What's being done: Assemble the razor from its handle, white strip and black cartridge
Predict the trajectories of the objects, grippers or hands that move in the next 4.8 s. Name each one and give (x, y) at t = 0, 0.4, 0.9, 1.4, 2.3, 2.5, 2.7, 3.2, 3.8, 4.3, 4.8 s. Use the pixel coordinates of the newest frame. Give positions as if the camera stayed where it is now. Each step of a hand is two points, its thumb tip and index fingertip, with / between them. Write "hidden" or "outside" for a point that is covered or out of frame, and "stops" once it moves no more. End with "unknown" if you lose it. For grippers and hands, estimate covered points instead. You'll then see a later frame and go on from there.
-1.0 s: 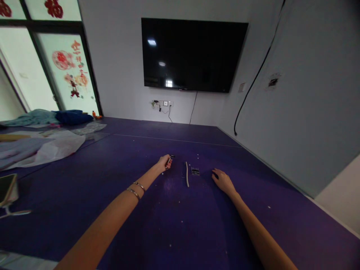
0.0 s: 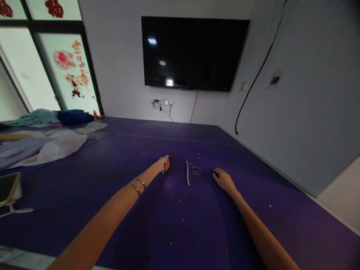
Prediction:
black and silver razor handle: (166, 164) (165, 164) (166, 159) (170, 159) (181, 157) (182, 158) (183, 157) (184, 157) (185, 157) stops
white toothbrush-like strip: (187, 173) (187, 173) (187, 173) (187, 173) (188, 173) (187, 169) (195, 159) (201, 150) (198, 151) (198, 154) (199, 155)
black razor cartridge: (169, 158) (187, 160) (194, 155) stops
left hand: (168, 156)/(169, 161) (168, 157)/(168, 161) (168, 151)/(169, 156) (171, 153)/(174, 155) (185, 157)/(182, 155) (186, 158)/(183, 156) (187, 158)/(183, 155) (187, 160)/(183, 157) (189, 161)/(185, 157) stops
right hand: (214, 174)/(213, 170) (214, 174)/(213, 170) (214, 174)/(213, 170) (214, 174)/(213, 170) (185, 174)/(189, 178) (188, 173)/(190, 176) (200, 163)/(198, 166) (212, 152)/(207, 151) (209, 153)/(205, 151) stops

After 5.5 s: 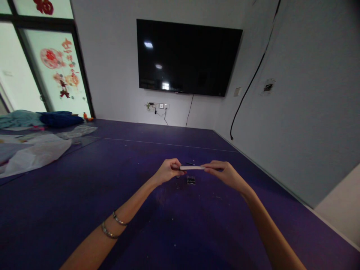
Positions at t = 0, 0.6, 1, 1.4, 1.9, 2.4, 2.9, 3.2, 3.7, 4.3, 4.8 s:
white toothbrush-like strip: (195, 168) (197, 165) (196, 169) (196, 163) (199, 161) (195, 167) (196, 161) (205, 148) (197, 156) (196, 168) (191, 176)
left hand: (186, 175)/(181, 170) (187, 176)/(181, 171) (186, 176)/(181, 171) (186, 176)/(181, 171) (187, 176)/(182, 172) (187, 176)/(180, 171) (186, 174)/(180, 170) (183, 165)/(181, 164) (177, 159)/(182, 162) (181, 163)/(180, 163) (180, 165)/(179, 166)
right hand: (206, 169)/(201, 166) (208, 168)/(202, 165) (207, 169)/(201, 168) (208, 167)/(202, 164) (209, 164)/(204, 162) (207, 168)/(201, 165) (208, 164)/(202, 161) (212, 160)/(208, 153) (200, 165)/(199, 158) (199, 179)/(197, 168) (194, 185)/(192, 175)

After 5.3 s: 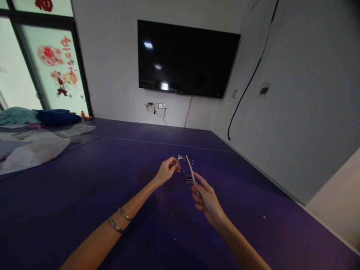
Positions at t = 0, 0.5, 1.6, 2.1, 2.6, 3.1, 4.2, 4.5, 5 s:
white toothbrush-like strip: (192, 173) (190, 171) (190, 171) (190, 174) (193, 176) (195, 174) (209, 153) (202, 159) (200, 164)
right hand: (193, 182)/(192, 172) (191, 181)/(191, 172) (189, 181)/(189, 171) (190, 182)/(190, 172) (194, 185)/(194, 174) (196, 185)/(195, 174) (211, 156)/(207, 169) (206, 160)/(208, 174) (206, 162)/(213, 175)

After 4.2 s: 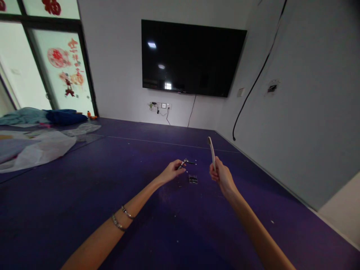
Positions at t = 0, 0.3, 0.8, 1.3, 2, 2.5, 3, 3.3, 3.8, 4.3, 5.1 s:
black and silver razor handle: (181, 166) (181, 167) (179, 168) (183, 171) (186, 178) (189, 183) (189, 183) (186, 178) (183, 171) stops
white toothbrush-like strip: (213, 154) (206, 160) (204, 165) (204, 169) (204, 168) (205, 168) (203, 168) (209, 165) (200, 170) (202, 168) (205, 157)
left hand: (187, 170)/(185, 167) (186, 169)/(187, 166) (186, 170)/(188, 167) (190, 174)/(192, 176) (192, 174)/(190, 180) (194, 177)/(190, 181) (195, 178)/(190, 183) (193, 173)/(190, 178) (191, 171)/(192, 173) (189, 169)/(190, 173) (189, 169)/(189, 172)
right hand: (215, 157)/(211, 170) (210, 161)/(212, 175) (211, 163)/(218, 177) (210, 165)/(217, 177) (212, 164)/(220, 177) (212, 163)/(218, 177) (213, 164)/(220, 176) (217, 162)/(223, 175) (209, 164)/(219, 177) (211, 164)/(220, 176) (211, 160)/(210, 171)

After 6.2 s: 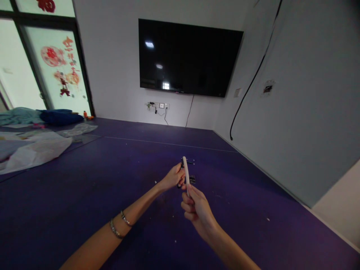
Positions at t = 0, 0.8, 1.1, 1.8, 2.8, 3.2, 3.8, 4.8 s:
black and silver razor handle: (181, 173) (180, 172) (181, 172) (181, 172) (179, 169) (177, 166) (174, 167) (176, 179)
white toothbrush-like strip: (187, 175) (186, 178) (191, 174) (192, 171) (199, 165) (191, 175) (193, 148) (188, 163)
left hand: (187, 168)/(186, 172) (187, 167)/(185, 170) (189, 168)/(186, 172) (189, 167)/(186, 171) (188, 165)/(185, 167) (186, 161)/(183, 164) (179, 162)/(180, 162) (182, 173)/(184, 173)
right hand: (187, 183)/(186, 189) (187, 185)/(184, 190) (191, 182)/(188, 187) (191, 181)/(187, 185) (199, 174)/(195, 177) (191, 186)/(187, 190) (200, 155)/(196, 157) (193, 164)/(193, 170)

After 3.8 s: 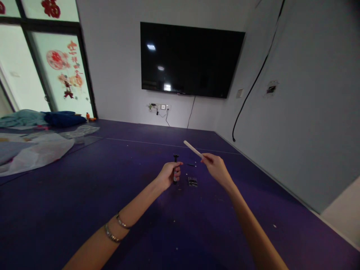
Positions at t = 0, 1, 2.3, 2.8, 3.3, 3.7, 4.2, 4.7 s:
black and silver razor handle: (175, 170) (178, 182) (178, 183) (179, 186) stops
white toothbrush-like strip: (195, 151) (189, 166) (190, 169) stops
left hand: (181, 164)/(182, 164) (184, 176)/(185, 176) (183, 176)/(185, 179) (185, 178)/(187, 181) stops
right hand: (203, 158)/(198, 159) (195, 167)/(195, 173) (196, 170)/(197, 174) (195, 172)/(198, 177) (196, 171)/(198, 176) (196, 172)/(199, 177) (198, 170)/(201, 176) (198, 172)/(201, 179)

